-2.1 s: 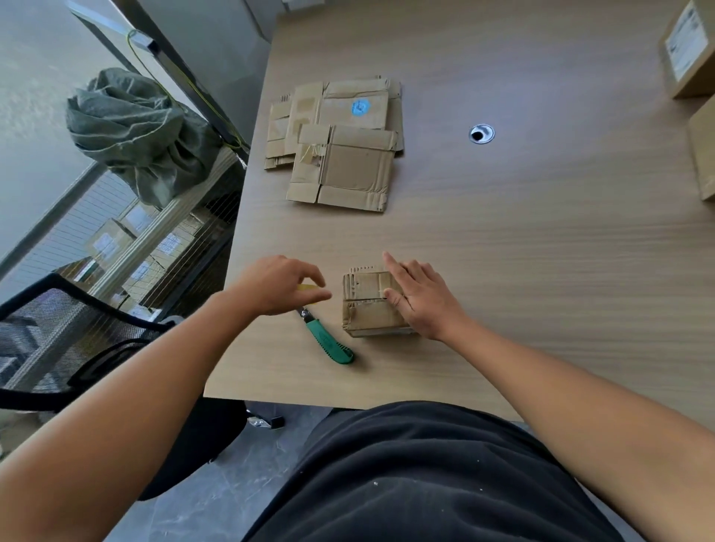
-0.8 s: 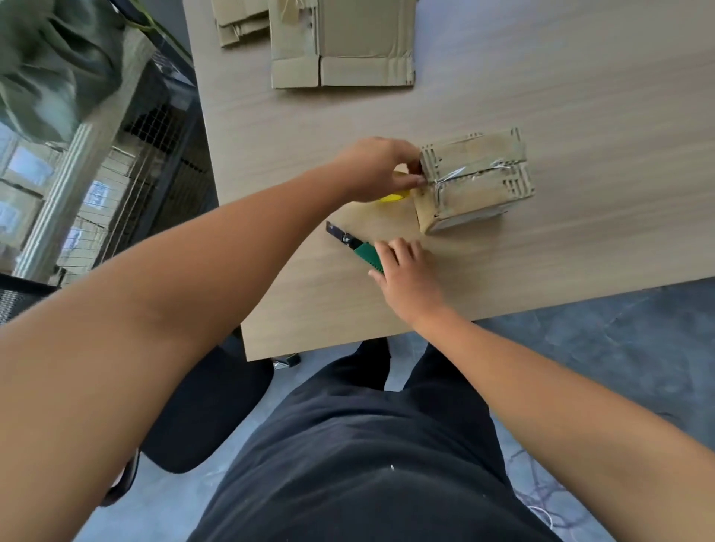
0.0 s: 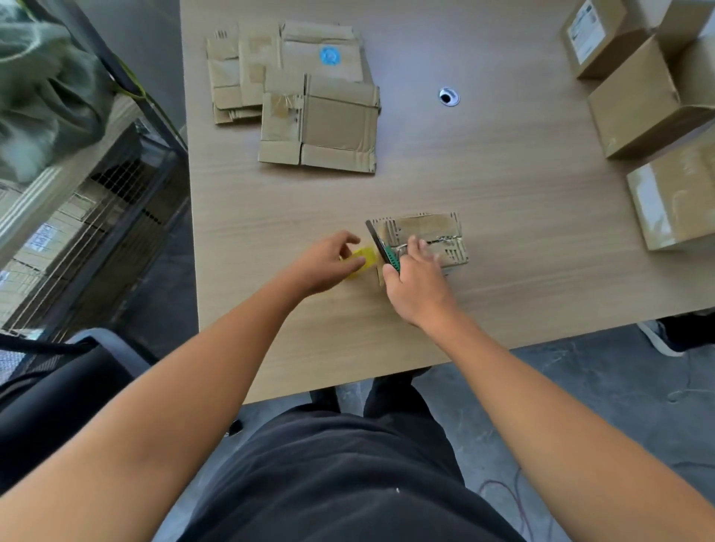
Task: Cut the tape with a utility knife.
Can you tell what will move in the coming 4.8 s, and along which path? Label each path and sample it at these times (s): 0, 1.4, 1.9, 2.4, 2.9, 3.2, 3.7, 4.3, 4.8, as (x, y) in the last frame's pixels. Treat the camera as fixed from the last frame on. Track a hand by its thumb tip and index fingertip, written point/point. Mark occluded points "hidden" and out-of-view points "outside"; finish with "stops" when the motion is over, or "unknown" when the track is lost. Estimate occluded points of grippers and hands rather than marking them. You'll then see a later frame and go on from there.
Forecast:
small cardboard box with white label: (422, 242) (410, 245) (399, 252) (404, 249) (404, 249) (404, 249) (404, 249) (390, 254) (393, 253)
yellow tape roll: (359, 260) (337, 280) (365, 334) (446, 364) (460, 362) (365, 251) (328, 236) (339, 241) (332, 249)
green utility knife: (388, 254) (407, 262) (436, 251) (501, 294) (570, 270) (509, 203) (438, 211) (396, 205) (383, 250)
left hand: (363, 258)/(358, 244) (355, 258)/(363, 267) (376, 309)/(388, 313) (458, 330)/(470, 335) (487, 323)/(471, 325) (417, 229)/(400, 231) (369, 216)/(359, 215) (377, 218)/(359, 217) (341, 237)/(332, 233)
right hand: (387, 263)/(403, 256) (396, 277)/(415, 263) (419, 285)/(427, 259) (473, 325)/(488, 336) (533, 286)/(546, 293) (481, 218)/(488, 224) (416, 213)/(423, 224) (395, 215)/(402, 226) (380, 242)/(389, 259)

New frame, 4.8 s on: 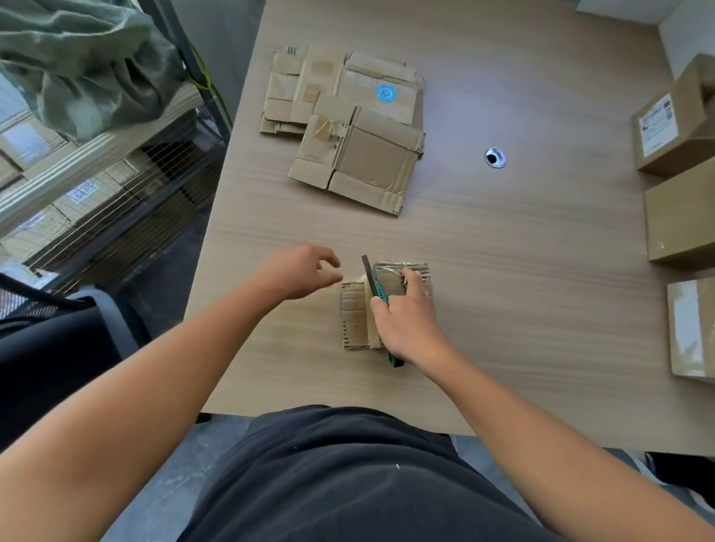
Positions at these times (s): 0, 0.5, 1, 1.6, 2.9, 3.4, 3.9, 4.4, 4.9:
small cardboard box with white label: (390, 305) (388, 312) (403, 312) (403, 312) (405, 304) (398, 301) (406, 304) (408, 310) (408, 310)
yellow tape roll: (327, 286) (314, 296) (399, 390) (377, 446) (355, 356) (345, 343) (278, 407) (235, 377) (202, 353)
green utility knife: (380, 300) (381, 293) (465, 329) (562, 356) (389, 361) (387, 380) (401, 367) (311, 380) (275, 329)
left hand: (341, 275)/(335, 268) (327, 281)/(326, 286) (418, 351)/(436, 360) (433, 413)/(424, 393) (368, 350)/(376, 334) (359, 344)/(355, 345) (302, 395)/(291, 404) (189, 382)/(198, 384) (243, 356)/(241, 333)
right hand: (377, 294)/(384, 310) (370, 286)/(374, 299) (431, 356)/(438, 356) (519, 365)/(518, 366) (386, 359)/(391, 361) (381, 371)/(394, 378) (398, 376)/(399, 371) (305, 388)/(322, 387) (278, 352)/(293, 327)

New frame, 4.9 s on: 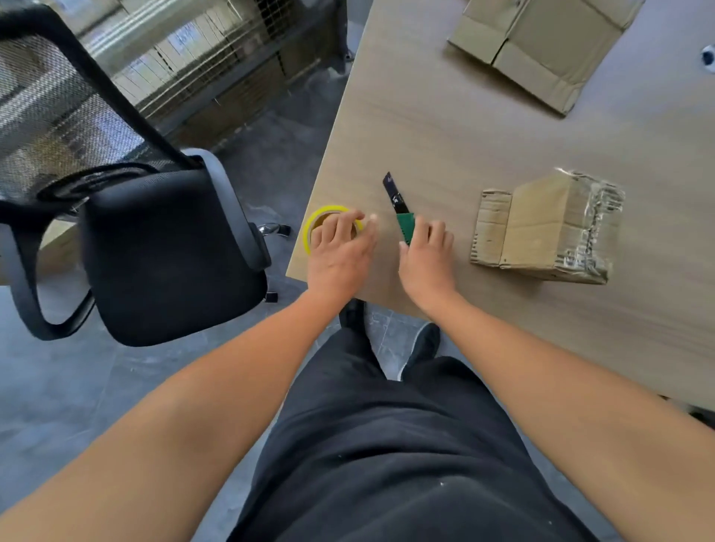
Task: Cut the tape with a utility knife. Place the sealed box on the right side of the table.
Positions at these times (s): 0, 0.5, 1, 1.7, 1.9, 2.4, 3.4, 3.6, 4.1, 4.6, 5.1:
small cardboard box with white label: (559, 229) (559, 229) (559, 229) (560, 222) (555, 220) (539, 205) (624, 189) (633, 209) (714, 329) outside (710, 390)
green utility knife: (404, 221) (414, 236) stops
left hand: (371, 242)/(372, 218) (442, 205)/(439, 170) (595, 187)/(587, 152) (569, 167)/(537, 146) (573, 224)/(541, 198) (580, 197)/(579, 136) (671, 122)/(611, 148) (701, 138)/(640, 156) outside outside outside
right hand: (403, 245)/(421, 224) (509, 213)/(529, 180) (626, 202)/(645, 170) (630, 213)/(626, 189) (597, 247)/(610, 216) (606, 214)/(604, 183) outside outside outside outside outside

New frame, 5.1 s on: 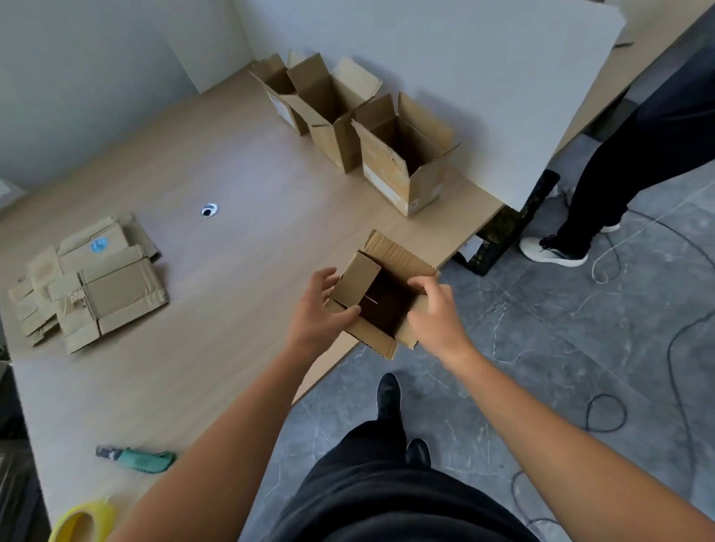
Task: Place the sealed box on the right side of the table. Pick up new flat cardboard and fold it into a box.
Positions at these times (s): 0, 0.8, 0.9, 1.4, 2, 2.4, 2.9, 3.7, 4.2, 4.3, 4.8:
small cardboard box with white label: (380, 296) (465, 233) (461, 228) (444, 212) (448, 204) (459, 212) stops
plain brown cardboard box: (109, 298) (109, 298) (109, 298) (109, 298) (109, 298) (109, 298) (109, 298) (125, 294) (147, 300) (155, 305) (185, 345)
left hand: (359, 306)/(338, 273) (399, 214)/(411, 217) (403, 215)/(415, 214) (425, 196)/(429, 205) (447, 199)/(438, 211) (380, 228)/(365, 222) (158, 322)/(130, 321) (82, 305)/(47, 325) (109, 315)/(88, 332) (123, 328)/(96, 330) (88, 376)/(144, 358)
right hand: (415, 312)/(408, 281) (508, 234)/(512, 179) (508, 220)/(508, 165) (485, 163)/(480, 148) (481, 180)/(477, 158) (411, 214)/(403, 190) (175, 310)/(163, 278) (133, 279)/(145, 250) (135, 274)/(147, 262) (143, 273)/(154, 266) (180, 325)/(177, 291)

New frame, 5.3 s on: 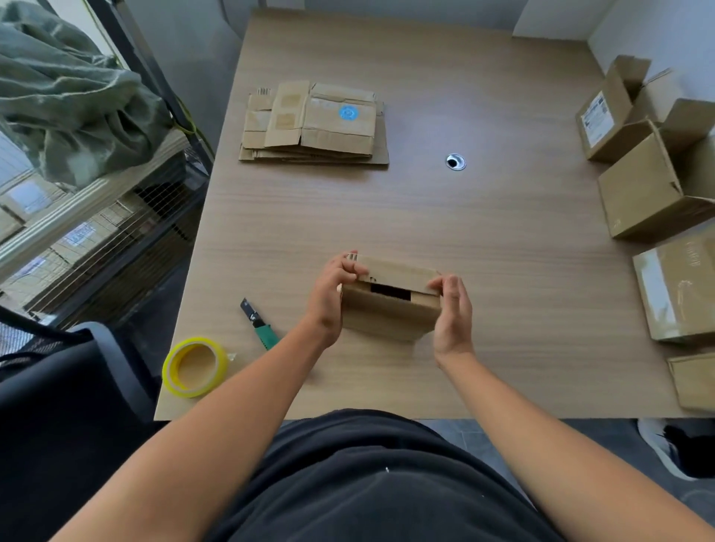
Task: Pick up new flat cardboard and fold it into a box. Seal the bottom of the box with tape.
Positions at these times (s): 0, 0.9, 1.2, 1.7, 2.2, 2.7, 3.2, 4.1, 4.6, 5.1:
yellow tape roll: (195, 367) (195, 367) (195, 367) (197, 363) (325, 295) (325, 302) (321, 301) (320, 303) (328, 309) (278, 311)
plain brown cardboard box: (390, 297) (410, 322) (410, 316) (355, 312) (358, 310) (352, 312) (350, 313) (348, 314) (340, 316) (346, 310)
left hand: (357, 282)/(368, 278) (413, 313)/(390, 304) (406, 308)/(388, 301) (233, 376)/(209, 375) (337, 330)/(331, 300) (344, 332)/(335, 315) (356, 326)/(344, 306) (353, 327)/(342, 310) (364, 304)/(346, 283) (313, 304)/(287, 287)
right hand: (451, 275)/(428, 289) (458, 308)/(463, 289) (423, 336)/(419, 294) (355, 330)/(351, 291) (353, 328)/(354, 286) (366, 310)/(373, 314) (411, 297)/(419, 304) (386, 274)/(376, 264) (370, 297)/(366, 269) (366, 296)/(358, 272)

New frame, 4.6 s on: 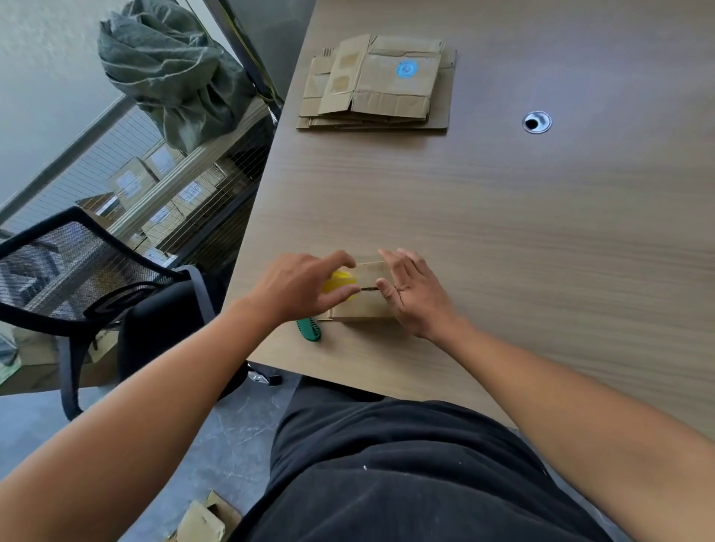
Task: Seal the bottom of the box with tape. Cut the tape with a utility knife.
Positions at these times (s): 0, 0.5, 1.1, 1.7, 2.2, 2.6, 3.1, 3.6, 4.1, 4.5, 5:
yellow tape roll: (335, 285) (288, 278) (288, 251) (293, 263) (288, 269) (279, 271) (261, 271) (242, 270) (285, 351) (296, 371) (369, 365)
green utility knife: (306, 323) (306, 323) (306, 323) (299, 299) (350, 291) (345, 283) (339, 296) (348, 284) (375, 300) (412, 294) (427, 298)
plain brown cardboard box: (369, 291) (365, 285) (360, 270) (370, 278) (367, 277) (364, 273) (359, 271) (346, 277) (386, 292) (380, 299) (386, 311)
left hand: (356, 287)/(349, 263) (325, 278)/(310, 258) (328, 262)/(347, 236) (337, 266)/(354, 244) (337, 268)/(353, 243) (311, 273)/(319, 264) (318, 271)/(322, 271) (305, 256)/(301, 258) (328, 321)/(327, 323) (323, 328)/(334, 329) (388, 316)/(405, 320)
right hand: (381, 278)/(385, 248) (380, 276)/(378, 250) (378, 266)/(385, 242) (296, 319)/(312, 300) (331, 305)/(347, 302) (331, 295)/(357, 304) (326, 295)/(356, 309) (324, 299)/(351, 292) (370, 326)/(388, 302) (386, 309)/(409, 305) (402, 323)/(412, 336)

